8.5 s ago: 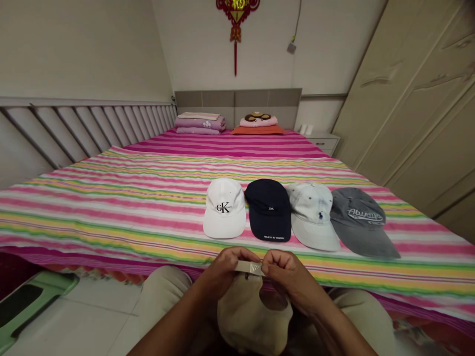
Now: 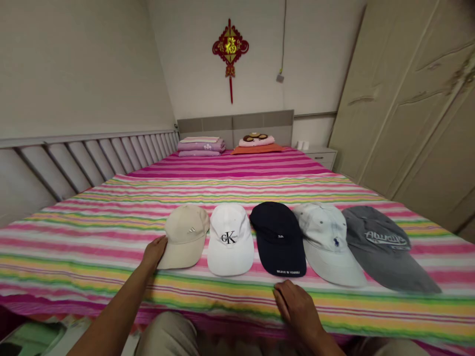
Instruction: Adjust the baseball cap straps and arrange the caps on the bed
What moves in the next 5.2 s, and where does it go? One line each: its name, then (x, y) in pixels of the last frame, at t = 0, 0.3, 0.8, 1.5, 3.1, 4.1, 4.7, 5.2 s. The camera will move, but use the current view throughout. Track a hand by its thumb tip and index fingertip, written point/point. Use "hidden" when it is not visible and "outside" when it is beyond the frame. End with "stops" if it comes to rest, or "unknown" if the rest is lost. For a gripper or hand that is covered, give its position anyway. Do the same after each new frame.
left hand: (169, 238)/(170, 237) (167, 238)/(170, 239) (169, 239)/(171, 239) (171, 238)/(168, 234) (218, 273)/(215, 272) (219, 269)/(217, 272) (226, 269)/(219, 268) (191, 272)/(191, 277)
right hand: (277, 290)/(274, 291) (284, 281)/(286, 293) (283, 265)/(285, 274) (351, 281)/(351, 288) (384, 272)/(395, 276) (382, 280)/(391, 281) (377, 291)/(392, 291) (373, 291)/(386, 289)

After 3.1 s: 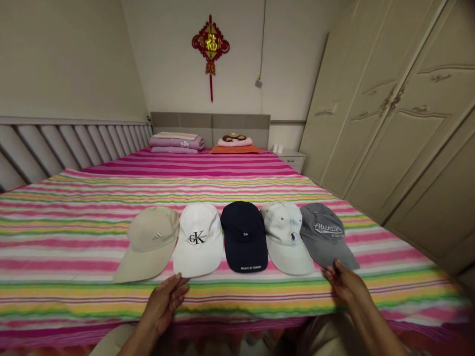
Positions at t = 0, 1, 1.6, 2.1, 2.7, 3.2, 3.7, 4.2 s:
left hand: (183, 276)/(181, 276) (185, 272)/(182, 276) (192, 271)/(186, 271) (153, 279)/(152, 284) (149, 271)/(148, 265) (150, 270)/(149, 268) (210, 338)/(207, 341) (194, 307)/(196, 305)
right hand: (330, 260)/(337, 263) (329, 267)/(335, 267) (324, 277)/(334, 275) (321, 277)/(330, 274) (321, 275)/(328, 273) (320, 274)/(328, 272) unknown

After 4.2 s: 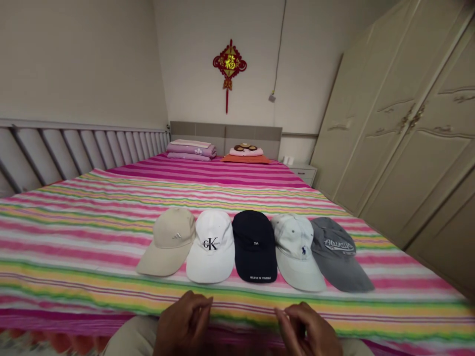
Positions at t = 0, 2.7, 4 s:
beige baseball cap: (169, 241) (238, 352) outside
left hand: (207, 306)/(209, 304) (204, 311)/(208, 317) (239, 313)/(235, 320)
right hand: (281, 312)/(282, 316) (271, 298)/(267, 298) (264, 302)/(274, 321)

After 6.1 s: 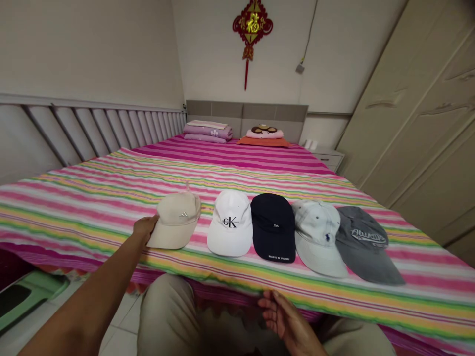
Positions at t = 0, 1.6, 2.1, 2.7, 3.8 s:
white CK baseball cap: (231, 222) (267, 300) (279, 315) (280, 332) (275, 311)
left hand: (159, 216)/(157, 217) (229, 294)/(235, 281) (239, 274)/(248, 263) (260, 274)/(251, 270) (226, 322)/(234, 302)
right hand: (273, 289)/(265, 293) (299, 269)/(290, 251) (300, 284)/(295, 273) (292, 278)/(296, 293) (315, 269)/(311, 272)

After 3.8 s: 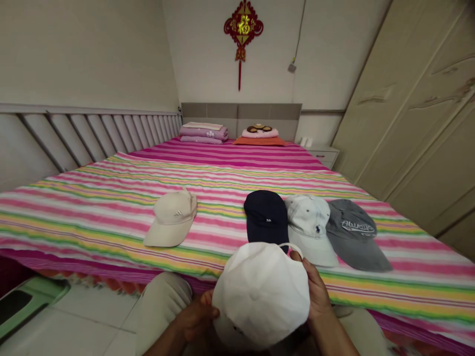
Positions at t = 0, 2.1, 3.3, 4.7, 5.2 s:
white CK baseball cap: (260, 295) (194, 215) stops
navy baseball cap: (266, 219) (235, 312) (246, 314) hidden (170, 214)
left hand: (221, 313)/(229, 294) (222, 255)/(233, 245) (236, 263)/(234, 264) unknown
right hand: (302, 258)/(299, 261) (280, 287)/(282, 289) (276, 249)/(278, 258) (310, 264)/(313, 267) (317, 252)/(319, 243)

